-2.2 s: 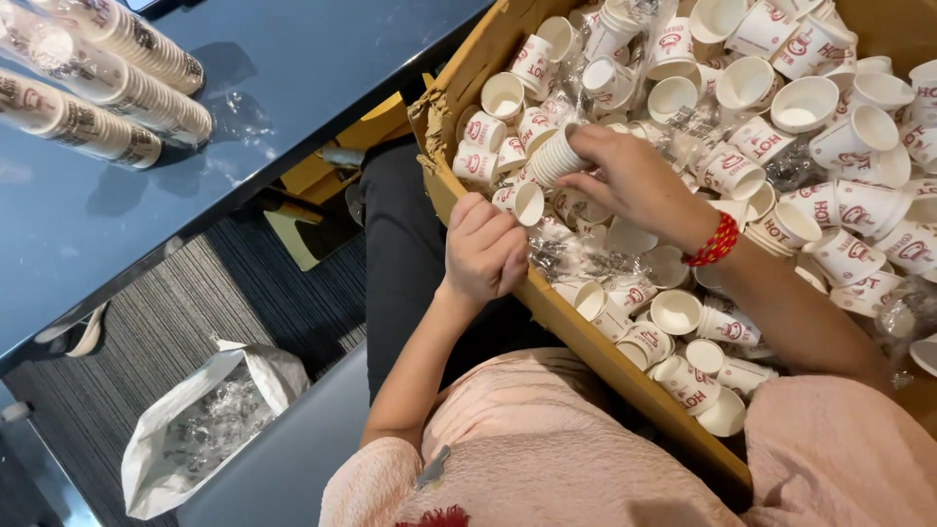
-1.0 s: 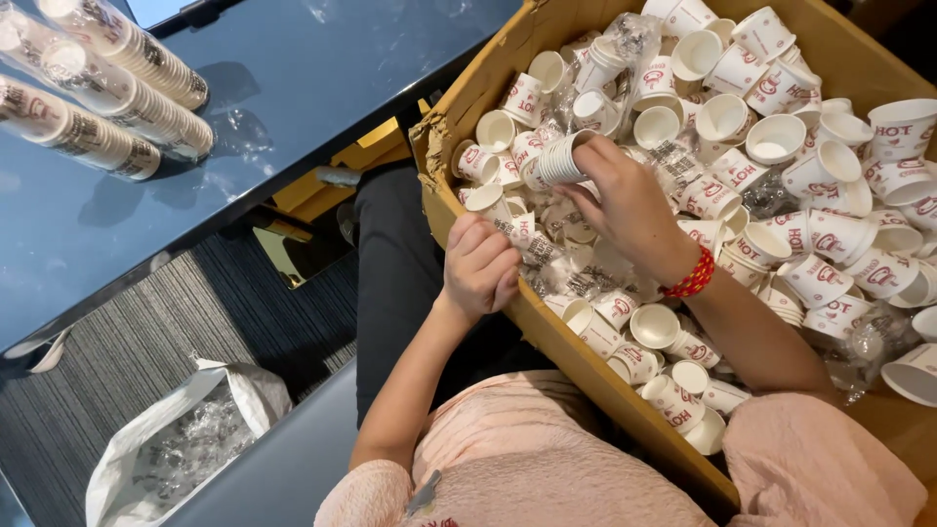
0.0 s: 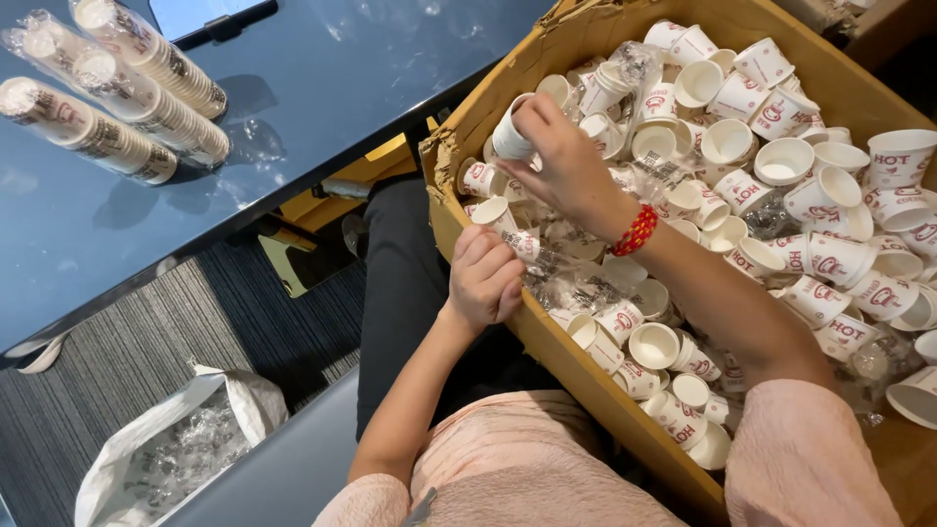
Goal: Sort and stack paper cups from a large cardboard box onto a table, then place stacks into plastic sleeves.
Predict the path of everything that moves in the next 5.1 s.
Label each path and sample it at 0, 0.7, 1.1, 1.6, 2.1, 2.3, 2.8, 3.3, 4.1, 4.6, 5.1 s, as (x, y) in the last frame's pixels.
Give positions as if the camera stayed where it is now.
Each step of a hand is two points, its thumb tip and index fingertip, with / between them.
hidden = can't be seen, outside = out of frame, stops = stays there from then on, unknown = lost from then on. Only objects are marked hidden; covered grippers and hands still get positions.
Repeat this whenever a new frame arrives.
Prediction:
tall stack of white paper cups: (514, 132) (521, 123) (643, 94) (654, 261) (682, 165) (678, 160) (663, 194) (626, 169) (528, 147) (559, 170) (586, 195)
left hand: (526, 278)/(518, 269) (530, 278)/(522, 269) (526, 278)/(519, 270) (532, 279)/(525, 269) (552, 274)/(550, 252) (595, 256)/(630, 191) (541, 220)/(564, 196) (557, 225)/(586, 188) (505, 156)/(503, 116) (529, 174)/(532, 115) (593, 197)/(576, 126)
right hand: (503, 163)/(515, 129) (525, 158)/(517, 116) (618, 129)/(667, 70) (651, 303)/(643, 227) (658, 209)/(696, 144) (656, 204)/(692, 139) (673, 226)/(676, 171) (638, 230)/(603, 144) (610, 246)/(612, 171) (584, 285)/(596, 240) (568, 309)/(602, 188)

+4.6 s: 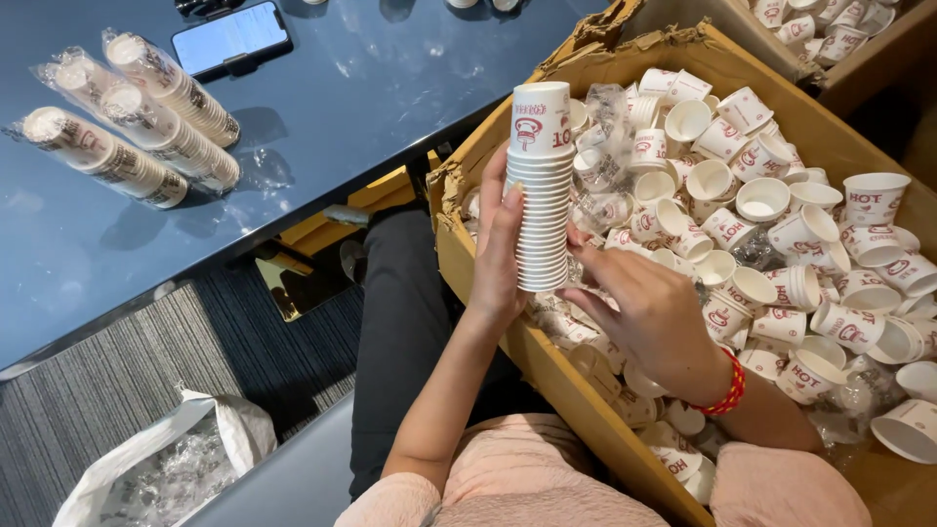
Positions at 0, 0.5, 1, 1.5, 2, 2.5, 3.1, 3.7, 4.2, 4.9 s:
tall stack of white paper cups: (540, 187) (565, 209) (581, 209) (559, 203) (544, 185) (526, 193) (526, 177) (552, 180) (561, 186) (589, 200)
single white paper cup with red print: hidden hidden (649, 181) (649, 181) (667, 229) (553, 257) (540, 238) hidden hidden hidden
left hand: (513, 189)/(515, 139) (570, 210)/(555, 149) (591, 227)/(577, 165) (566, 204)/(547, 154) (514, 160)/(557, 167) (486, 162)/(542, 178) (493, 154)/(543, 174) (532, 166)/(545, 137) (552, 186)/(540, 137) (601, 225)/(583, 162)
right hand: (566, 294)/(576, 251) (552, 317)/(577, 201) (661, 187)/(674, 160) (668, 233)/(660, 227) (672, 267)/(668, 237) (567, 274)/(560, 265) (542, 298)/(532, 258) (580, 276)/(591, 278) (605, 258)/(593, 250) (563, 317)/(570, 298)

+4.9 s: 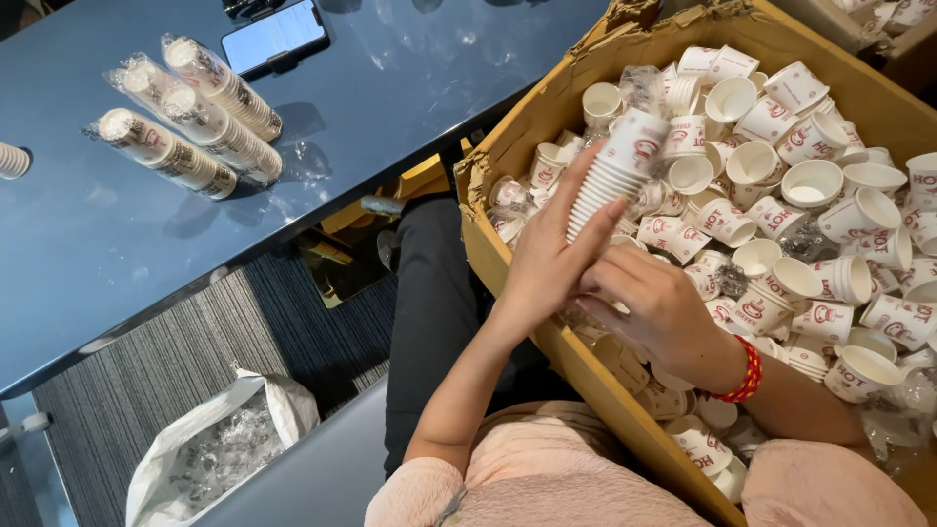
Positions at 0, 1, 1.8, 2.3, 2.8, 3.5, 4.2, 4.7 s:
tall stack of white paper cups: (611, 187) (542, 174) (533, 176) (228, 187) (244, 174) (208, 164) (232, 172) (230, 175)
left hand: (622, 212)/(605, 149) (522, 167)/(519, 134) (518, 171)/(510, 135) (260, 189)/(193, 199) (287, 165)/(207, 174) (269, 180)/(224, 170) (254, 184)/(215, 172) (250, 189)/(214, 172)
right hand: (582, 306)/(589, 286) (580, 275)/(578, 270) (571, 270)/(566, 265) (577, 279)/(587, 254) (443, 230)/(417, 200) (158, 166)/(130, 122) (630, 221)/(604, 152) (338, 24)/(335, 41)

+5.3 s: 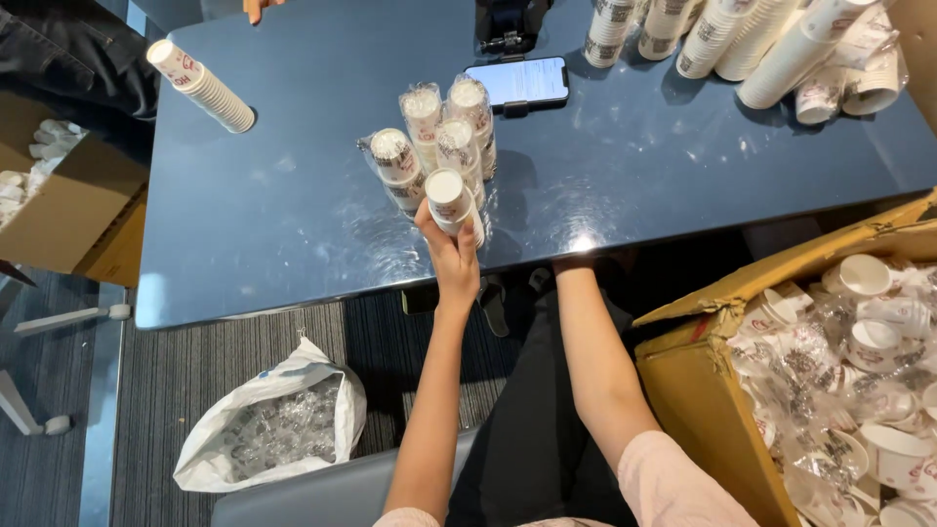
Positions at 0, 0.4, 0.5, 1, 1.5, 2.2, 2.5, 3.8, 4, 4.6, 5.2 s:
tall stack of white paper cups: (454, 208) (450, 205) (448, 203) (445, 208) (445, 211) (445, 212) (449, 216) (469, 216) (466, 210) (454, 206) (454, 242)
clear plastic sleeve: hidden hidden hidden hidden hidden hidden hidden hidden (789, 358) (766, 366) (672, 413)
left hand: (465, 223)/(433, 194) (464, 226)/(430, 196) (464, 226)/(430, 196) (457, 225)/(426, 198) (457, 230)/(427, 199) (457, 233)/(425, 202) (459, 234)/(426, 201) (489, 243)/(450, 204) (482, 241)/(447, 200) (480, 235)/(448, 201) (469, 312)/(452, 281)
right hand: (601, 185)/(579, 170) (611, 186)/(591, 167) (613, 200)/(592, 179) (632, 220)/(610, 197) (631, 225)/(609, 202) (625, 233)/(607, 213) (591, 318)/(569, 300) (749, 399)/(742, 376) (773, 374)/(772, 355) (782, 377)/(787, 383) (703, 437)/(704, 424)

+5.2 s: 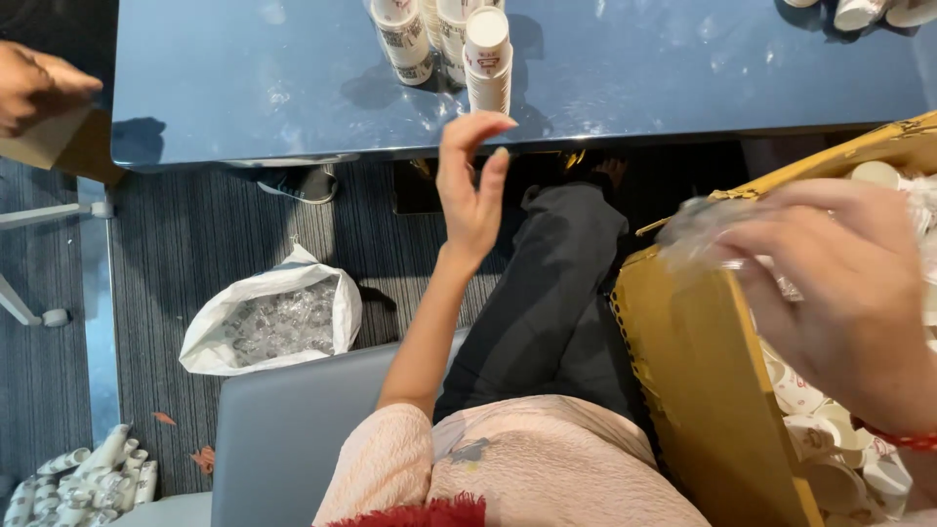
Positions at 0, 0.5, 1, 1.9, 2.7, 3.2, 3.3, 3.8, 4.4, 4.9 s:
tall stack of white paper cups: (488, 64) (479, 60) (580, 48) (700, 14) (700, 14) (700, 14) (700, 14) (700, 14) (700, 14) (674, 37)
clear plastic sleeve: (706, 234) (534, 169) (816, 69) (653, 131) (664, 189) (586, 198) (616, 202) outside outside (656, 23)
left hand: (499, 146)/(482, 115) (478, 111)/(428, 70) (581, 107)/(558, 59) (620, 94)/(635, 90) (614, 123)/(612, 131) (603, 138)/(606, 158) (603, 115)/(610, 128) outside/(621, 14) (633, 10)/(628, 20) (611, 62)/(615, 47)
right hand: (734, 254)/(737, 241) (585, 109)/(576, 130) (909, 29)/(884, 53) (688, 79)/(659, 86) (656, 118)/(645, 141) (656, 113)/(651, 122) (669, 85)/(665, 92) outside/(704, 3) outside/(695, 2) (656, 50)/(646, 40)

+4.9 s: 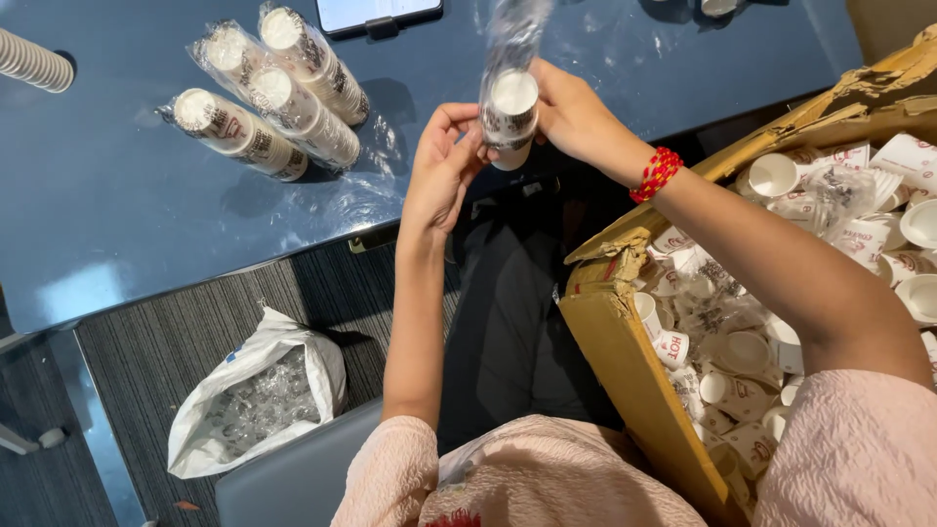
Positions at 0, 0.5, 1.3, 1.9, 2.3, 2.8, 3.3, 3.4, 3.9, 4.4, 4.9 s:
tall stack of white paper cups: (511, 119) (493, 127) (494, 285) (531, 337) (519, 394) (475, 445) (477, 441) (482, 418) (489, 411) (492, 401) (486, 390)
clear plastic sleeve: (512, 76) (489, 95) (480, 275) (524, 289) (514, 372) (470, 408) (480, 375) (482, 366) (500, 361) (502, 349) (495, 334)
left hand: (480, 126)/(480, 109) (477, 151)/(476, 139) (463, 261)/(465, 252) (481, 322)/(469, 315) (495, 323)/(495, 319) (452, 327)/(454, 329) (461, 341)/(448, 324) (467, 337)/(454, 305) (477, 329)/(481, 316) (481, 334)/(477, 347) (475, 342)/(478, 342)
right hand: (524, 97)/(512, 89) (505, 124)/(496, 107) (508, 199)/(505, 212) (508, 252)/(504, 265) (515, 255)/(515, 270) (483, 405)/(485, 358) (507, 371)/(505, 349) (506, 375)/(502, 356) (523, 375)/(508, 374) (522, 384)/(494, 364) (526, 358)/(505, 354)

